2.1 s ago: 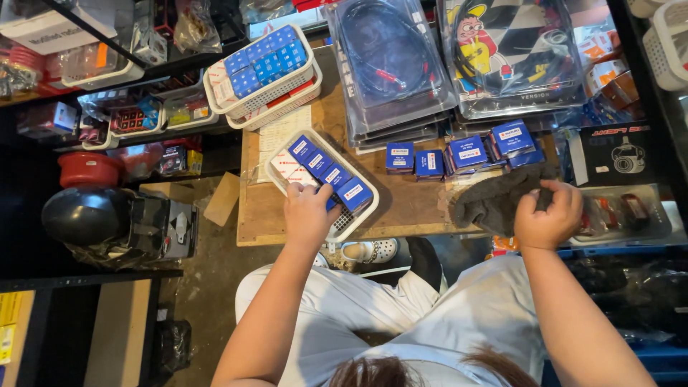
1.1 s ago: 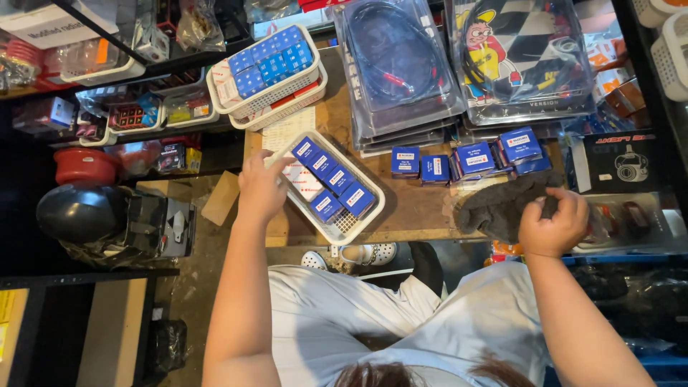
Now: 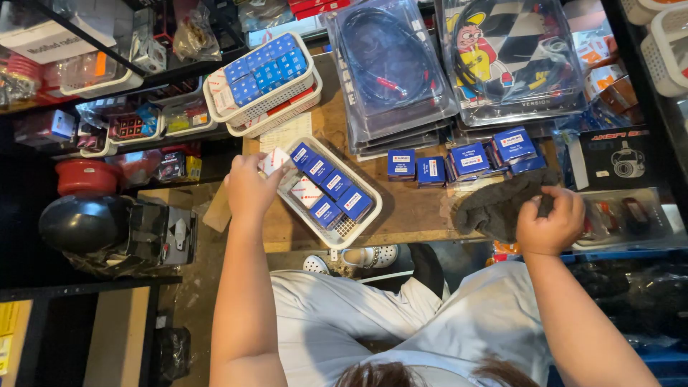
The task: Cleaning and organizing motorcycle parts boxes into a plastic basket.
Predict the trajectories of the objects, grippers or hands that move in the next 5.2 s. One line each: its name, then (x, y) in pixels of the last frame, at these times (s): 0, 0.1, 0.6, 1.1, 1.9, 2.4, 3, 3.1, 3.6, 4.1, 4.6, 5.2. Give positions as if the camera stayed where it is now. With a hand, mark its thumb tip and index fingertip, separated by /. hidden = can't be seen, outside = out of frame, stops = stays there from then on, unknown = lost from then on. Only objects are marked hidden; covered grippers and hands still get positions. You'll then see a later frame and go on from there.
small white and red box: (305, 191) (305, 191) (305, 191) (305, 191) (299, 184) (302, 181) stops
blue Suzuki parts box: (325, 212) (325, 212) (325, 212) (325, 212) (325, 212) (325, 212) (325, 212) (325, 212) (315, 198) stops
blue Suzuki parts box: (401, 163) (401, 163) (401, 163) (401, 163) (401, 163) (401, 163) (401, 163) (401, 163) (401, 163) (401, 163) (385, 171) (322, 216)
left hand: (286, 168)/(264, 159) (285, 170)/(265, 160) (291, 174)/(269, 154) (286, 205)/(302, 177) (304, 192)/(287, 174) (311, 188)/(288, 158) (310, 194)/(280, 149) (307, 193)/(276, 149) (324, 210)/(311, 192) (384, 184)/(391, 159) (393, 189)/(369, 159) (338, 232)/(314, 196)

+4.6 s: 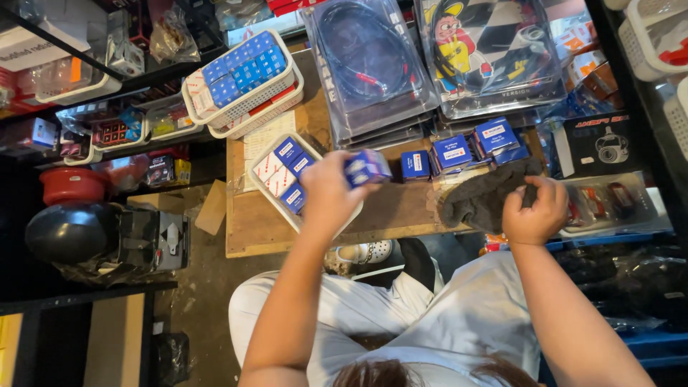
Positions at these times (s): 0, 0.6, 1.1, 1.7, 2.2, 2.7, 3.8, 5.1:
blue Suzuki parts box: (367, 169) (306, 217) (306, 213) (306, 211) (307, 211) (309, 211) (334, 229) (334, 229)
left hand: (375, 186)/(350, 157) (323, 233)/(296, 198) (320, 223)/(291, 191) (318, 225)/(275, 191) (319, 223)/(284, 193) (320, 230)/(287, 194) (292, 217)/(307, 187) (311, 187)/(288, 163)
right hand: (522, 191)/(528, 182) (521, 191)/(527, 181) (521, 191)/(527, 181) (521, 189)/(527, 180) (522, 189)/(528, 178) (523, 188)/(530, 178) (536, 172)/(540, 163) (534, 172)/(535, 165)

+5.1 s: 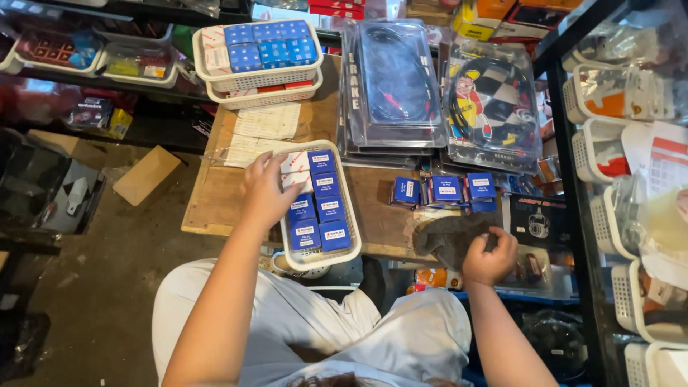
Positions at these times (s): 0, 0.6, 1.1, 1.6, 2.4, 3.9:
blue Suzuki parts box: (406, 190) (406, 190) (407, 189) (338, 161) (320, 151) (319, 147)
blue Suzuki parts box: (446, 189) (446, 189) (446, 189) (446, 189) (446, 189) (300, 203)
left hand: (303, 186)/(287, 155) (313, 184)/(290, 149) (399, 203)/(403, 182) (351, 181)/(333, 147) (333, 172)/(308, 136) (315, 224)/(292, 186)

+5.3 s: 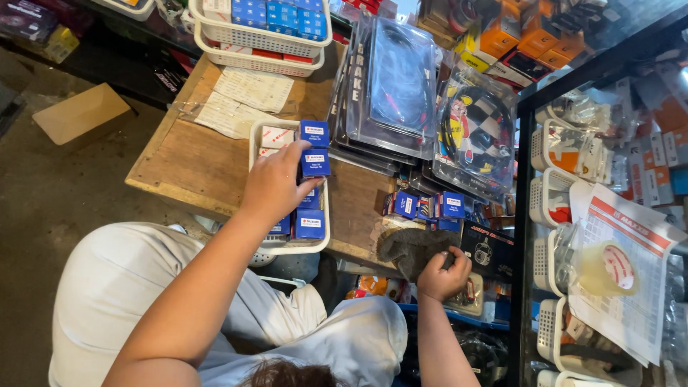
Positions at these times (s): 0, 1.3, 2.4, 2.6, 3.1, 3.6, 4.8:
blue Suzuki parts box: (405, 204) (317, 186) stops
blue Suzuki parts box: (453, 205) (453, 205) (453, 205) (453, 205) (453, 205) (452, 205) (277, 122)
left hand: (315, 185)/(307, 145) (337, 208)/(321, 163) (312, 238)/(300, 170) (311, 235)/(303, 174) (393, 252)/(406, 231) (446, 227)/(466, 204) (273, 144)/(271, 102)

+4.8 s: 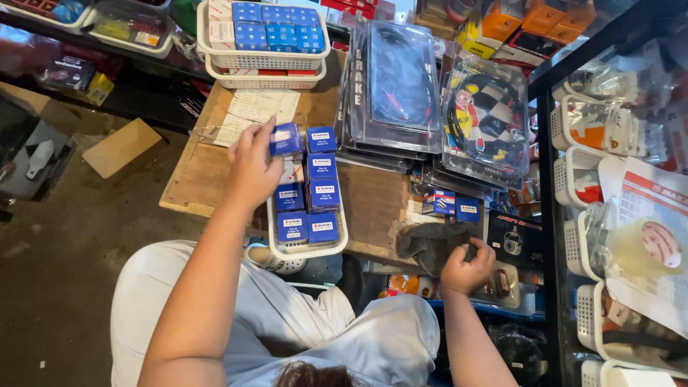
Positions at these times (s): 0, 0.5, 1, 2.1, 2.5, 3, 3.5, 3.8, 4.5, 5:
blue Suzuki parts box: (442, 202) (442, 202) (470, 213) (290, 161) (287, 193) (290, 185) (295, 169) stops
blue Suzuki parts box: (468, 209) (468, 209) (468, 209) (468, 209) (468, 209) (468, 209) (468, 209) (468, 209) (468, 209) (471, 225)
left hand: (282, 159)/(276, 120) (304, 156)/(279, 114) (469, 226)/(484, 200) (296, 183)/(300, 172) (297, 223)/(271, 181) (295, 208)/(281, 163) (295, 188)/(277, 146) (294, 186)/(277, 147) (457, 228)/(470, 224) (454, 241)/(475, 214)

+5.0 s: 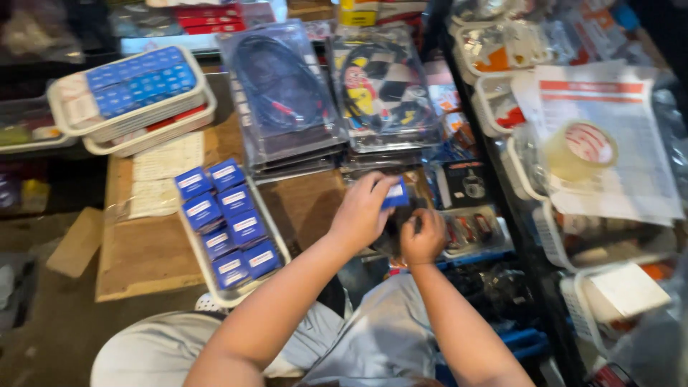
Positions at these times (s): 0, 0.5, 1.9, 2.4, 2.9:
white plastic basket: (231, 236) (231, 236) (238, 241) (284, 259) (335, 243)
blue Suzuki parts box: (230, 270) (230, 270) (230, 270) (270, 292) (310, 271)
blue Suzuki parts box: (226, 174) (226, 174) (226, 174) (299, 199) (345, 184)
blue Suzuki parts box: (235, 201) (235, 201) (235, 201) (301, 229) (334, 207)
blue Suzuki parts box: (246, 227) (246, 227) (246, 227) (302, 258) (350, 252)
blue Suzuki parts box: (192, 184) (192, 184) (192, 184) (268, 196) hidden
blue Suzuki parts box: (202, 212) (202, 212) (202, 212) (267, 226) hidden
blue Suzuki parts box: (394, 193) (172, 256) (209, 244) (260, 261) (318, 238)
left hand: (389, 214)/(393, 181) (188, 276)/(154, 247) (223, 274)/(218, 261) (259, 290)/(253, 263) (305, 261)/(301, 234)

